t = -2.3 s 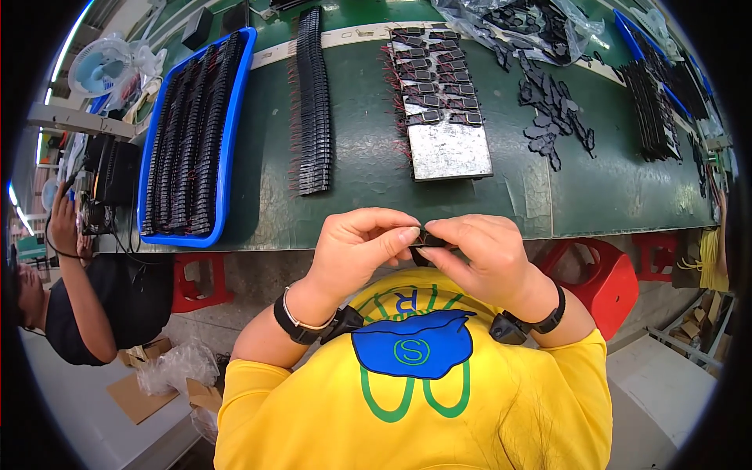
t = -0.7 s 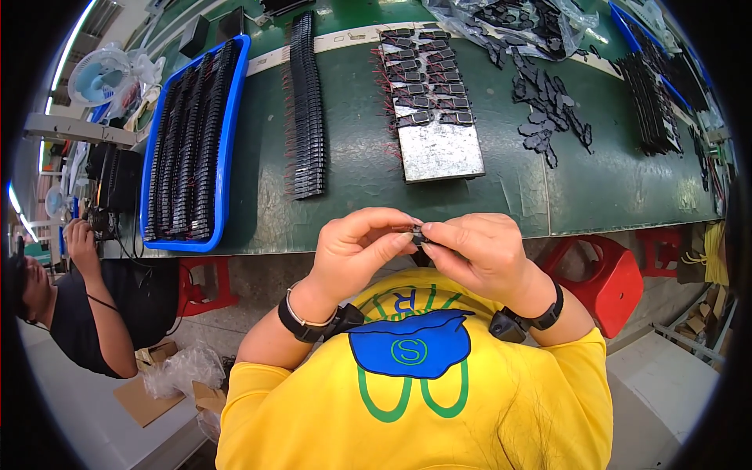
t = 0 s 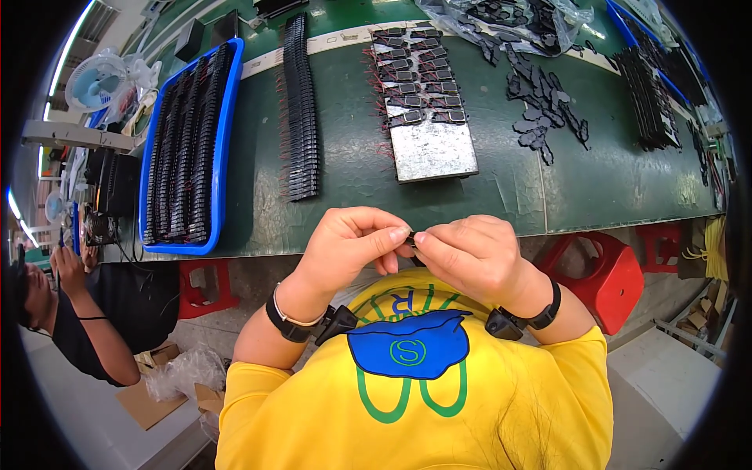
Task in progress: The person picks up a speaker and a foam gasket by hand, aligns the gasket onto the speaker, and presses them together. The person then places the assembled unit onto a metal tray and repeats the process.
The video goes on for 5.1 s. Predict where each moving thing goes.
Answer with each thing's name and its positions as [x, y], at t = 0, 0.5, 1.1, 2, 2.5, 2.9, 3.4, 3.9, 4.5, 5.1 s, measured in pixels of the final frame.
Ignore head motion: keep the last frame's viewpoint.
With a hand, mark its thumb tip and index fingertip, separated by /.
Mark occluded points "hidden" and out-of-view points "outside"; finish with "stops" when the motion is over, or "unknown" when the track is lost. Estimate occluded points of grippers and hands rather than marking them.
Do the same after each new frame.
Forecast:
small black speaker with red wires: [411, 239] [406, 239] [397, 241] [421, 229] [422, 238] [421, 239] [422, 238] [424, 240] [423, 245] [421, 250]
flat black oval gasket: [546, 154] [546, 154] [552, 164] [567, 182] [424, 230] [419, 236] [420, 235] [423, 238] [421, 243] [420, 247]
left hand: [397, 227]/[408, 230] [379, 229]/[388, 231] [370, 236]/[379, 235] [388, 223]/[396, 224] [400, 226]/[411, 228] unknown
right hand: [428, 250]/[425, 239] [463, 232]/[469, 206] [558, 169]/[565, 158] [558, 195]/[561, 178] [447, 249]/[442, 229] [444, 249]/[438, 229] [443, 246]/[440, 229] [445, 249]/[442, 232] [444, 252]/[441, 236] [432, 262]/[431, 241]

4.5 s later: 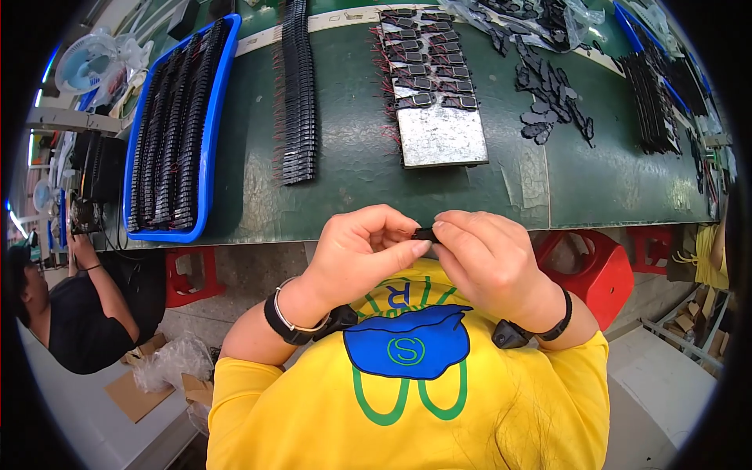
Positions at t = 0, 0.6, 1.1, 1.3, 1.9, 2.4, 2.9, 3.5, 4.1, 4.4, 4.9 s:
small black speaker with red wires: [425, 236] [425, 241] [428, 243] [428, 243] [415, 246] [417, 245] [412, 242] [414, 243] [310, 189] [300, 187] [300, 187]
flat black oval gasket: [427, 234] [427, 238] [430, 240] [430, 240] [418, 243] [420, 243] [416, 239] [419, 242] [305, 188] [295, 185] hidden
small black speaker with red wires: [462, 102] [462, 102] [462, 102] [462, 102] [462, 102] [462, 102] [462, 102] [462, 102] [462, 102] [462, 102] [457, 151]
left hand: [415, 242]/[418, 233] [405, 249]/[407, 236] [415, 250]/[414, 238] [414, 251]/[414, 239] [409, 255]/[410, 236] [412, 255]/[411, 241] [408, 255]/[407, 231] [403, 251]/[405, 237] [302, 201]/[296, 192] [297, 196]/[289, 186] [347, 225]/[345, 203]
right hand: [448, 244]/[446, 228] [435, 254]/[435, 232] [436, 253]/[437, 238] [436, 252]/[438, 240] [426, 254]/[429, 238] [427, 251]/[428, 236] [426, 250]/[427, 237] [424, 249]/[425, 235] [468, 211]/[469, 202] [492, 138]/[498, 120] [467, 166]/[477, 143]

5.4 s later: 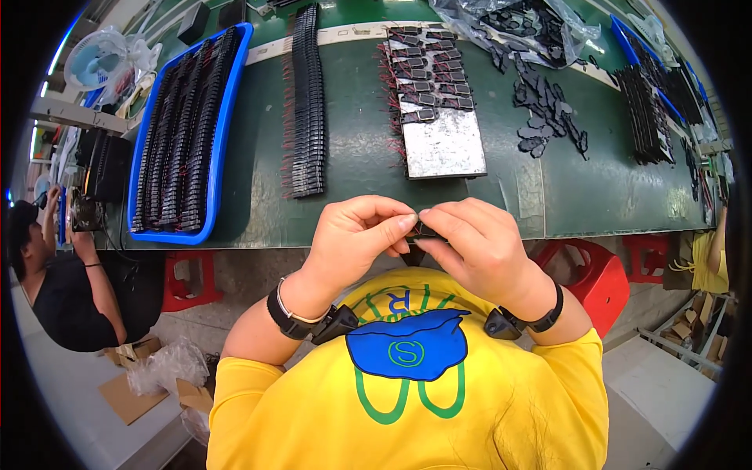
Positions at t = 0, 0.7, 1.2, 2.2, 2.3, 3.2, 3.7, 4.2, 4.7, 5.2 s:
small black speaker with red wires: [421, 228] [419, 232] [422, 230] [413, 247] [410, 247] [412, 244] [423, 228] [423, 236] stops
flat black oval gasket: hidden hidden hidden [530, 135] [520, 141] [528, 160] [513, 216] [428, 232] stops
left hand: [405, 219]/[410, 211] [401, 232]/[411, 217] [407, 220]/[415, 219] [385, 235]/[393, 236] [382, 234]/[391, 235] [384, 231]/[392, 232] [393, 216]/[403, 219] [406, 219]/[418, 225] stops
right hand: [431, 241]/[433, 217] [430, 244]/[432, 227] [434, 242]/[433, 231] [541, 143]/[542, 129] [532, 148]/[531, 136] [533, 171]/[541, 163] [510, 226]/[510, 207] [445, 247]/[445, 227] [448, 245]/[447, 224] [449, 242]/[448, 225]

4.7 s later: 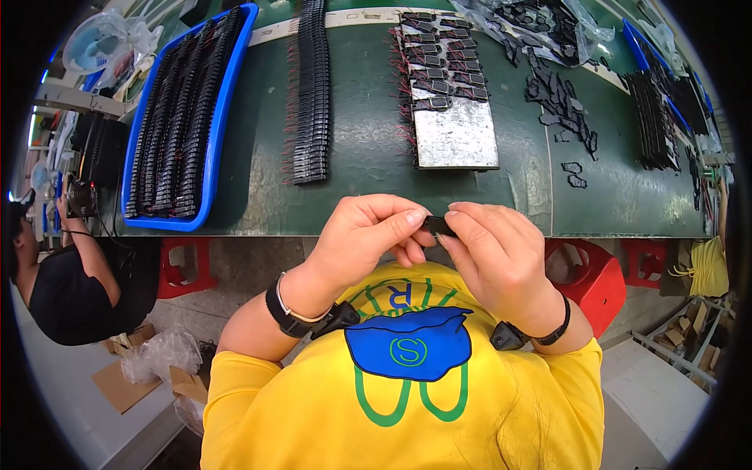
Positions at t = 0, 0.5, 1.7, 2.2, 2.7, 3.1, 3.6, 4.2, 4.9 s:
small black speaker with red wires: [435, 227] [435, 226] [430, 246] [417, 237] [407, 243] [407, 244] [409, 242] [413, 226] [420, 219]
flat black oval gasket: [437, 224] [438, 224] [431, 243] [417, 235] [407, 241] [408, 242] [409, 240] [413, 224] [420, 217]
left hand: [413, 213]/[428, 214] [416, 213]/[429, 216] [420, 249]/[416, 235] [404, 246]/[403, 232] [393, 253]/[391, 230] [386, 249]/[387, 236] [388, 247]/[393, 229] [401, 237]/[405, 208] [411, 227]/[415, 198]
right hand: [456, 239]/[457, 217] [458, 235]/[458, 217] [436, 253]/[440, 233] [424, 251]/[427, 231] [420, 250]/[424, 235] [421, 250]/[424, 237] [420, 252]/[425, 237] [434, 238]/[437, 230] [434, 233]/[441, 220]

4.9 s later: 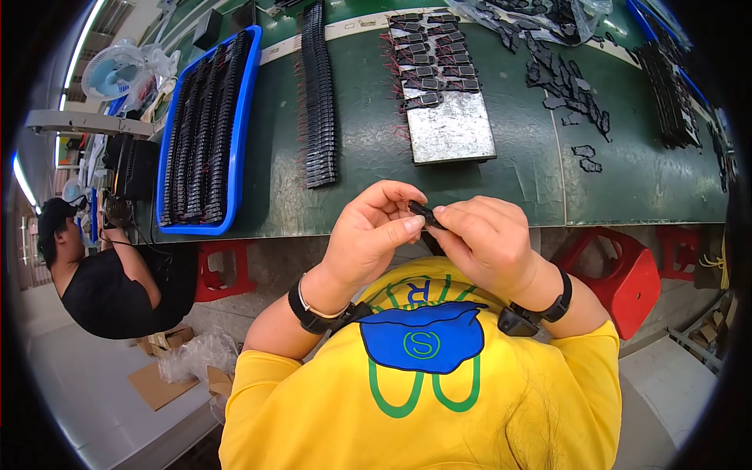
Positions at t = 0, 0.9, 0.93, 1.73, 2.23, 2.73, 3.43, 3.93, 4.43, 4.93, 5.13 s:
small black speaker with red wires: [423, 214] [415, 208] [415, 208] [422, 215] [417, 227] [419, 237] [414, 233] [405, 231] [327, 189] stops
flat black oval gasket: [423, 211] [415, 206] [415, 206] [424, 214] [417, 226] [419, 235] [415, 232] [406, 231] [329, 188] hidden hidden
small black speaker with red wires: [424, 100] [424, 100] [424, 100] [424, 100] [424, 100] [424, 100] [424, 100] [424, 100] [424, 100] [424, 109] [405, 180]
left hand: [415, 222]/[418, 193] [408, 213]/[415, 187] [408, 213]/[415, 187] [413, 218]/[408, 186] [408, 241]/[410, 205] [407, 245]/[408, 232] [405, 246]/[405, 226] [388, 237]/[385, 224] [325, 200]/[316, 193] [314, 200]/[298, 179] [363, 218]/[362, 189]
right hand: [439, 227]/[442, 213] [441, 233]/[435, 209] [441, 233]/[435, 209] [431, 227]/[438, 215] [429, 235]/[436, 223] [427, 244]/[434, 230] [426, 242]/[430, 231] [418, 235]/[417, 224] [479, 146]/[490, 134] [442, 120]/[439, 100] [429, 189]/[421, 169]

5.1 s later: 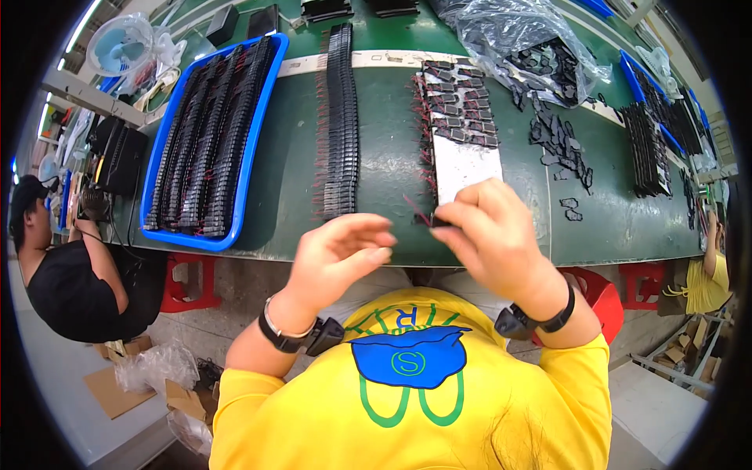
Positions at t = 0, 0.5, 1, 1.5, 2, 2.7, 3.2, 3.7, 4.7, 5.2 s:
small black speaker with red wires: [432, 220] [430, 255] [437, 266] [433, 258] [438, 253] [451, 255] [461, 264] [455, 260] [455, 265] [452, 266]
left hand: [381, 250]/[380, 222] [415, 248]/[420, 243] [417, 265]/[427, 258] [413, 246]/[423, 239] [427, 241]/[432, 246] [426, 242]/[433, 247] [437, 252]/[440, 255] [444, 266]/[447, 259] [440, 262]/[440, 252] [437, 259]/[439, 253]
right hand: [447, 229]/[446, 211] [438, 269]/[438, 249] [440, 272]/[439, 255] [444, 270]/[447, 259] [451, 263]/[452, 256] [450, 267]/[466, 254] [463, 280]/[476, 253] [461, 270]/[467, 260] [461, 276]/[469, 267] [458, 274]/[465, 270]

